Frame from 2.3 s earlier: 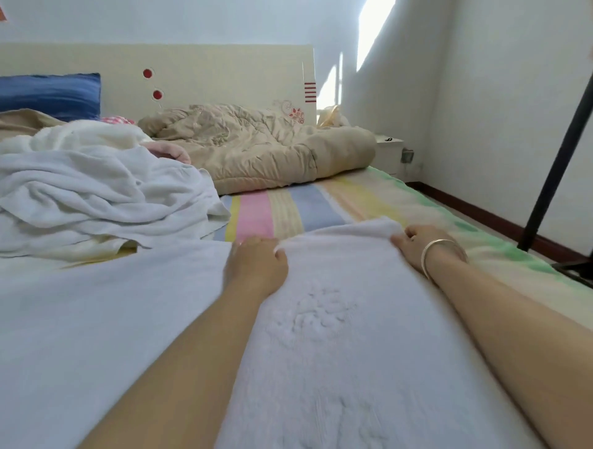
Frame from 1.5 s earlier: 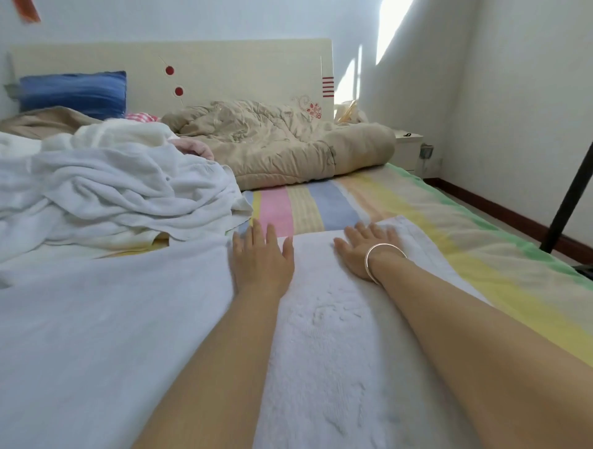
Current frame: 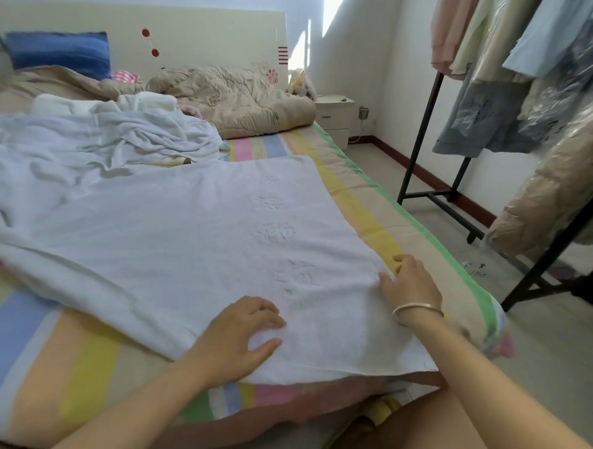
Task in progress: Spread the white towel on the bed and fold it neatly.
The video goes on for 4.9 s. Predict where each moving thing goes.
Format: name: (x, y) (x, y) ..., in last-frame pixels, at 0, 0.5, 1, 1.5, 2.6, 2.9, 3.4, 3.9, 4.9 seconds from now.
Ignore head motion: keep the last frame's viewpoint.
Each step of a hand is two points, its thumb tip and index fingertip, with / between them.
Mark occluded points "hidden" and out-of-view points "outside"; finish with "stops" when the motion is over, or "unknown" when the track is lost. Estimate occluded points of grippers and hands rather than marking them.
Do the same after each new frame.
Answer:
white embossed bath towel: (204, 250) (189, 255) (165, 226) (19, 249) (20, 244) outside outside outside outside
left hand: (283, 338)/(286, 324) (114, 309)/(119, 313) outside outside outside outside outside outside outside
right hand: (383, 270)/(392, 262) (207, 317)/(208, 343) (47, 281)/(66, 274) outside outside outside outside outside outside

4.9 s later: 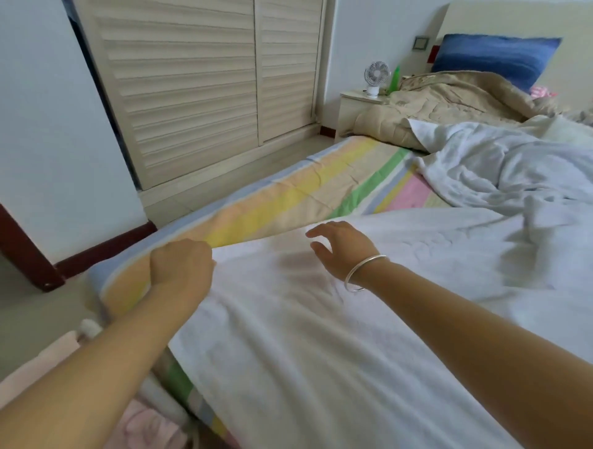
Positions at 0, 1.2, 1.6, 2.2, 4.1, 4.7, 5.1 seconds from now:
white embossed bath towel: (408, 324) (315, 293) (388, 292) (431, 289) (367, 230) stops
left hand: (211, 254)/(200, 259) (159, 265)/(161, 246) (326, 219)/(325, 196) (352, 251)/(359, 236) (328, 173)/(324, 164) (341, 185)/(327, 172) (341, 186)/(327, 172)
right hand: (312, 238)/(307, 229) (268, 226)/(255, 214) (404, 215)/(389, 188) (468, 258)/(477, 243) (371, 164)/(386, 152) (368, 173)/(382, 151) (368, 173)/(393, 143)

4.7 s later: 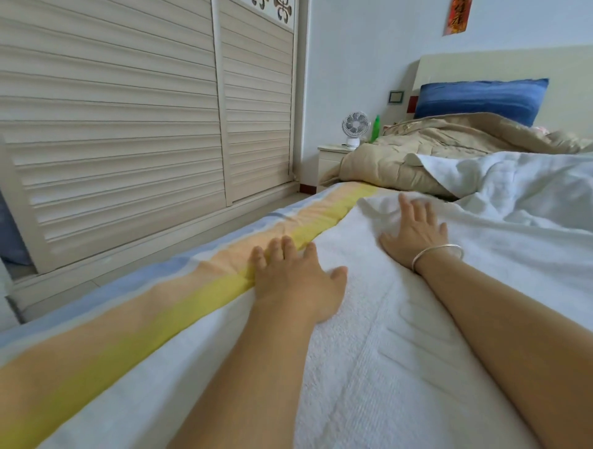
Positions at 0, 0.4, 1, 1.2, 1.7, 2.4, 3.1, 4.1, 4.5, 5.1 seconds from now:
white embossed bath towel: (389, 333) (394, 331) (551, 398) outside hidden hidden hidden hidden hidden hidden
left hand: (342, 261)/(310, 235) (341, 262)/(310, 235) (303, 277)/(308, 266) (296, 446)/(284, 354) unknown
right hand: (382, 233)/(400, 196) (382, 233)/(416, 181) (373, 359)/(373, 305) unknown

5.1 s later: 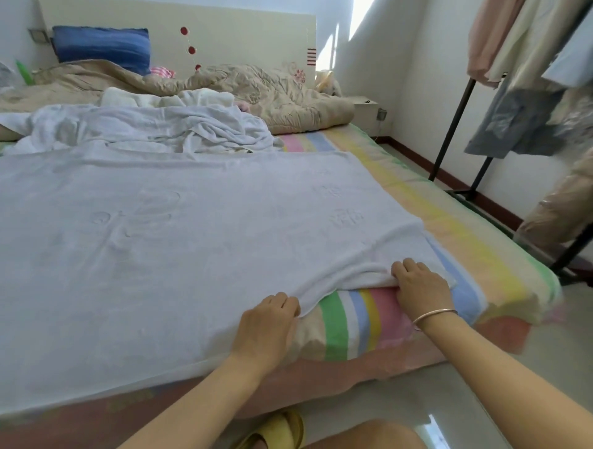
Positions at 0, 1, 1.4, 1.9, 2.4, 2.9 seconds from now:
white embossed bath towel: (185, 245) (215, 256) (189, 246) stops
left hand: (287, 341)/(291, 328) (336, 376)/(348, 355) (271, 330)/(285, 322) (58, 238)/(62, 221) (60, 201)/(50, 189) (77, 208)/(73, 205)
right hand: (419, 302)/(408, 289) (455, 391)/(454, 369) (338, 322)/(333, 292) (149, 244)/(160, 223) (127, 197)/(139, 185) (127, 167)/(143, 163)

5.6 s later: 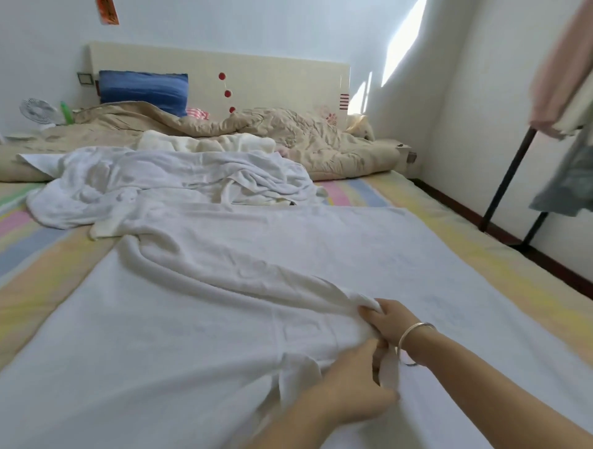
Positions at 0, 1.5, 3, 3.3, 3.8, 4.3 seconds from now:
white embossed bath towel: hidden (310, 314) (326, 306) (320, 325) (310, 336) (340, 346)

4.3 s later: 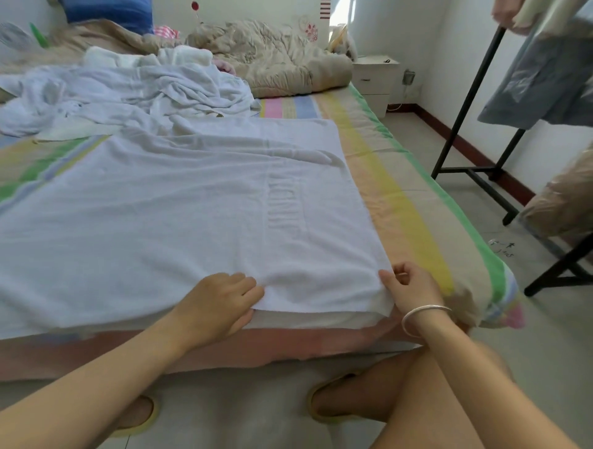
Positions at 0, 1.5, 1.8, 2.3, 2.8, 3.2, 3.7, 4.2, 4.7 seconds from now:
white embossed bath towel: (204, 218) (212, 220) (211, 220) (248, 220) (240, 216) stops
left hand: (246, 306)/(244, 303) (228, 360)/(247, 343) (244, 335)/(238, 336) (11, 327)/(13, 333) outside outside (139, 218)/(144, 200) (216, 181)/(220, 168) (223, 148)/(225, 130)
right hand: (379, 269)/(385, 277) (365, 313)/(379, 315) (351, 305)/(373, 273) (133, 309)/(148, 283) (58, 314)/(70, 289) (26, 312)/(49, 291) (108, 309)/(101, 277) (313, 195)/(325, 183) (278, 133)/(280, 133)

